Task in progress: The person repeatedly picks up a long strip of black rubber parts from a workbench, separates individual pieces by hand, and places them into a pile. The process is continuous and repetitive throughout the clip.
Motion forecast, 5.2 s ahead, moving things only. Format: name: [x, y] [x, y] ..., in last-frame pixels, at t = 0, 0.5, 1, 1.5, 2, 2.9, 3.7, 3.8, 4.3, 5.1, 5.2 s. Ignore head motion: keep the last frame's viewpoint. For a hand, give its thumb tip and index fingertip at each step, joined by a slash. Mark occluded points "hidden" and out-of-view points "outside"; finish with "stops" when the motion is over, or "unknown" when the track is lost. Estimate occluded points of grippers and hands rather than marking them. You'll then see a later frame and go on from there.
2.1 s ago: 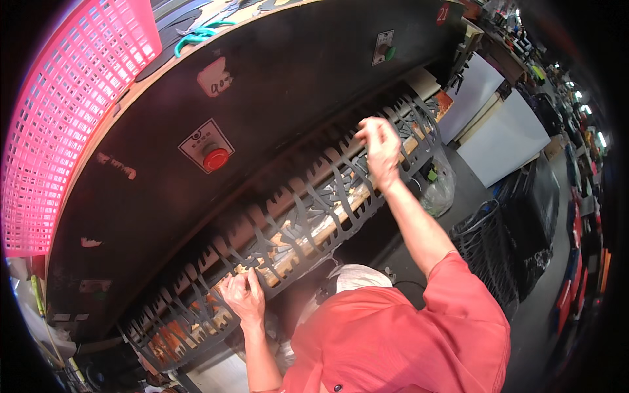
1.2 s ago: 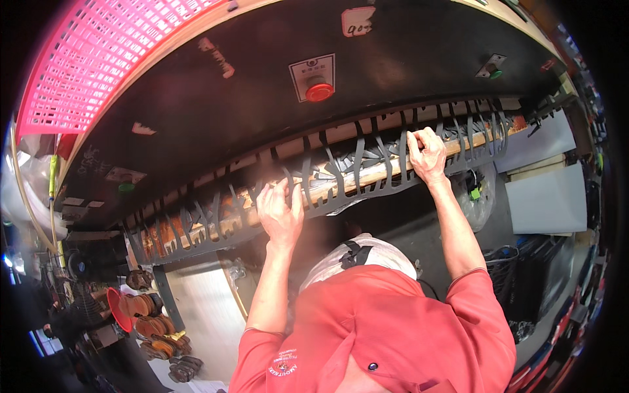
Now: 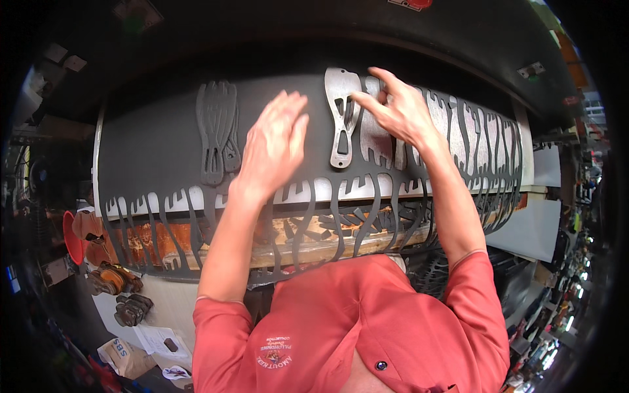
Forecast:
metal cutting die: [342, 116] [361, 116] [411, 181] [382, 140] [395, 151] [395, 151] [395, 151] [395, 151] [395, 151] [389, 138] [388, 140]
black rubber cutout: hidden [338, 107] [338, 107] [340, 112] [368, 73] [376, 66] [314, 126] [313, 128] [312, 166] [210, 127] [209, 125]
left hand: [302, 117]/[302, 98] [309, 111]/[309, 90] [325, 130]/[316, 105] [339, 145]/[329, 131] [328, 124]/[317, 96] [326, 103]/[312, 89] [338, 93]/[337, 92] [336, 101]/[335, 98] [336, 154]/[337, 150] [210, 109]/[193, 96] [207, 109]/[190, 96]
right hand: [356, 97]/[373, 72] [357, 90]/[373, 63] [395, 202]/[454, 162] [378, 143]/[377, 102] [366, 78]/[375, 90] [371, 73]/[372, 69] [373, 88]/[360, 73] [368, 89]/[358, 73] [356, 82]/[358, 70] [380, 154]/[399, 112] [387, 159]/[400, 112]

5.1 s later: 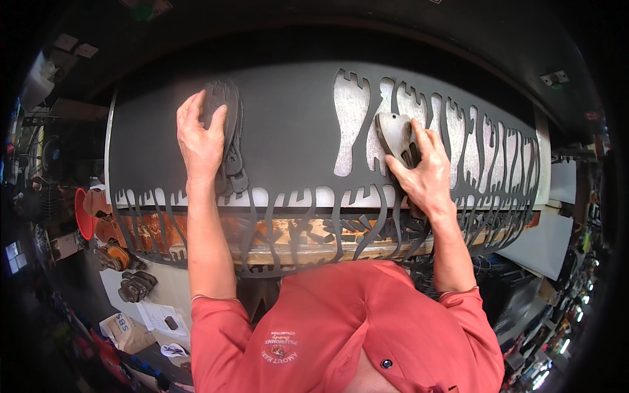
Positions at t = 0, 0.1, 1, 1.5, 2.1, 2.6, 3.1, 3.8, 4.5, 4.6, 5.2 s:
metal cutting die: [401, 147] [399, 150] [316, 111] [316, 115] [314, 131] [318, 156] stops
black rubber cutout: [221, 123] [219, 121] [248, 163] stops
large black rubber sheet: [314, 138] [314, 138] [314, 138] [314, 138] [314, 138] [313, 163] [313, 171] [311, 167] [291, 159] stops
worn orange sliding press table: [314, 241] [314, 241] [314, 241] [314, 241] [314, 241] [316, 233] [313, 235] [313, 236] [277, 245] stops
left hand: [219, 107]/[203, 93] [216, 108]/[199, 93] [147, 378]/[85, 346] [171, 278]/[121, 170] [296, 152]/[297, 128] [313, 229]/[310, 235] [318, 216]/[306, 225] [319, 215]/[308, 221] [326, 204]/[319, 200] [326, 202]/[322, 196] [327, 202]/[316, 211]
right hand: [391, 162]/[414, 120] [398, 169]/[415, 120] [323, 179]/[330, 120] [325, 173]/[326, 123] [323, 172]/[325, 127] [344, 185]/[349, 169] [344, 179]/[352, 162] [326, 158]/[332, 146] [177, 272]/[175, 268] [147, 246]/[144, 239] [346, 203]/[349, 206]

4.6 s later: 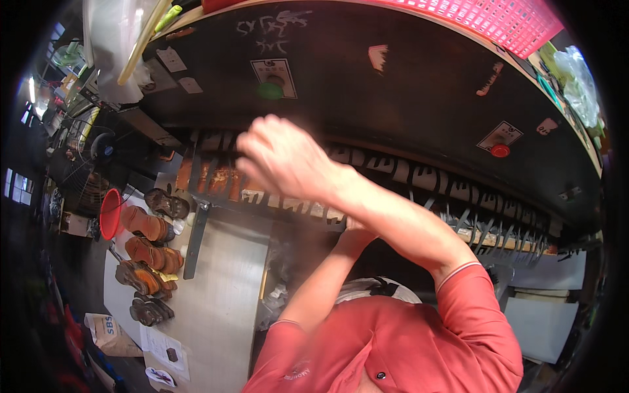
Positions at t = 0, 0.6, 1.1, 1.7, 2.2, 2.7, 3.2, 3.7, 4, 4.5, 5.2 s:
metal cutting die: [404, 143] [404, 143] [404, 143] [404, 143] [410, 154] [436, 146] [453, 142] [461, 152] [486, 157] [467, 172] [467, 172]
black rubber cutout: hidden hidden hidden hidden hidden [427, 166] [424, 159] [410, 156] [400, 158] [396, 158] [372, 164]
large black rubber sheet: [369, 162] [369, 162] [372, 172] [378, 166] [391, 155] stops
worn orange sliding press table: [369, 216] [369, 216] [370, 213] [371, 240] [366, 267] stops
left hand: [392, 208]/[388, 203] [399, 198]/[387, 207] [395, 202]/[385, 208] [401, 243]/[393, 245] [390, 184]/[392, 168] [405, 187]/[404, 168] [418, 181]/[412, 171] [404, 161]/[403, 163] [399, 159]/[399, 159] [396, 156]/[395, 158] [344, 164]/[353, 155]
right hand: [251, 159]/[257, 146] [415, 194]/[416, 200] [402, 199]/[408, 203] [419, 185]/[426, 175] [403, 184]/[410, 160] [451, 150]/[440, 141] [468, 145]/[456, 136] [488, 167]/[476, 150] [490, 177]/[489, 160] [410, 160]/[401, 162] [394, 169]/[394, 142]

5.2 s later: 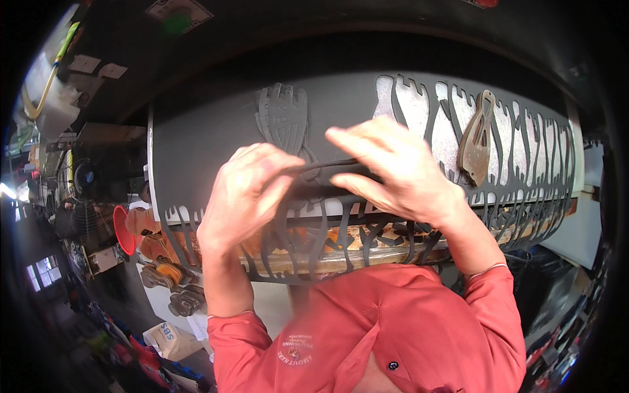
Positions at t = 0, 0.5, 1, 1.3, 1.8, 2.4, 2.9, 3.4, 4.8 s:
metal cutting die: [478, 140] [478, 140] [478, 140] [478, 140] [478, 140] [478, 140] [478, 140] [485, 124] [357, 136]
stack of black rubber cutouts: [283, 120] [283, 120] [301, 115] [299, 103] [297, 97] [259, 308] [253, 318] stops
black rubber cutout: [316, 169] [290, 126] [291, 114] hidden hidden hidden hidden hidden hidden
left hand: [280, 173]/[288, 159] [293, 146]/[262, 129] [297, 123]/[274, 109] [313, 119]/[300, 111] [302, 115]/[285, 111] [250, 305]/[251, 310] [243, 221]/[236, 205] [356, 161]/[350, 134] [334, 224]/[326, 203]
right hand: [354, 166]/[346, 129] [313, 165]/[325, 162] [313, 156]/[320, 127] [325, 151]/[324, 122] [348, 101]/[344, 81] [343, 118]/[336, 104] [442, 128]/[468, 105] [475, 139]/[495, 101] [417, 138]/[411, 117]

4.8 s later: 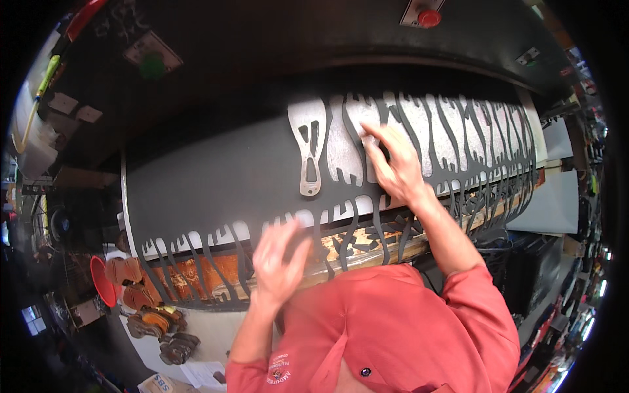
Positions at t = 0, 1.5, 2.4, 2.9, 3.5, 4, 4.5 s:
metal cutting die: [309, 142] [309, 142] [309, 142] [349, 171] [388, 221] [390, 214] [380, 224]
black rubber cutout: hidden hidden hidden hidden [391, 196] [394, 186] [248, 194]
large black rubber sheet: [319, 167] [323, 215] [300, 185] stops
worn orange sliding press table: [334, 253] [338, 261] [319, 270] stops
left hand: [309, 239]/[298, 218] [337, 245]/[327, 239] [324, 239]/[318, 230] [301, 173]/[291, 155] [330, 200]/[315, 157] [369, 199]/[379, 185] [218, 156]/[237, 164]
right hand: [372, 146]/[363, 128] [351, 225]/[357, 223] [328, 136]/[350, 107] [356, 154]/[377, 102] [383, 221]/[425, 187] [373, 220]/[408, 183] [383, 219]/[419, 201]

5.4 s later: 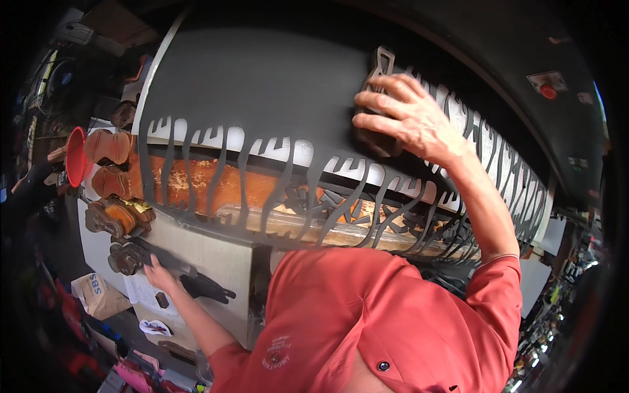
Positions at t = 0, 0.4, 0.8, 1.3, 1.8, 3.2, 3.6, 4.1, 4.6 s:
metal cutting die: [378, 103] [371, 105] [370, 106] [365, 108] [359, 105] hidden hidden hidden [340, 234]
black rubber cutout: [162, 258] [184, 277] stops
large black rubber sheet: [339, 113] [339, 113] [339, 113] [339, 113] [339, 113] [330, 137] [339, 142] [351, 126] [331, 186]
worn orange sliding press table: [319, 216] [319, 216] [319, 216] [319, 216] [319, 216] [328, 180] [333, 177] [332, 177] [300, 252]
left hand: [150, 250]/[146, 249] [225, 180]/[209, 150] [357, 132]/[363, 94] [348, 145]/[356, 104] [337, 146]/[342, 102] [334, 179]/[331, 176] [349, 176]/[340, 173] [344, 182]/[338, 180] [306, 272]/[303, 267]
right hand: [386, 130]/[357, 115] [370, 165]/[391, 113] [367, 166]/[382, 127] [367, 163]/[390, 117] [364, 157]/[395, 111] [329, 172]/[333, 160] [357, 191]/[359, 188] [357, 198]/[359, 192] [327, 280]/[326, 280]

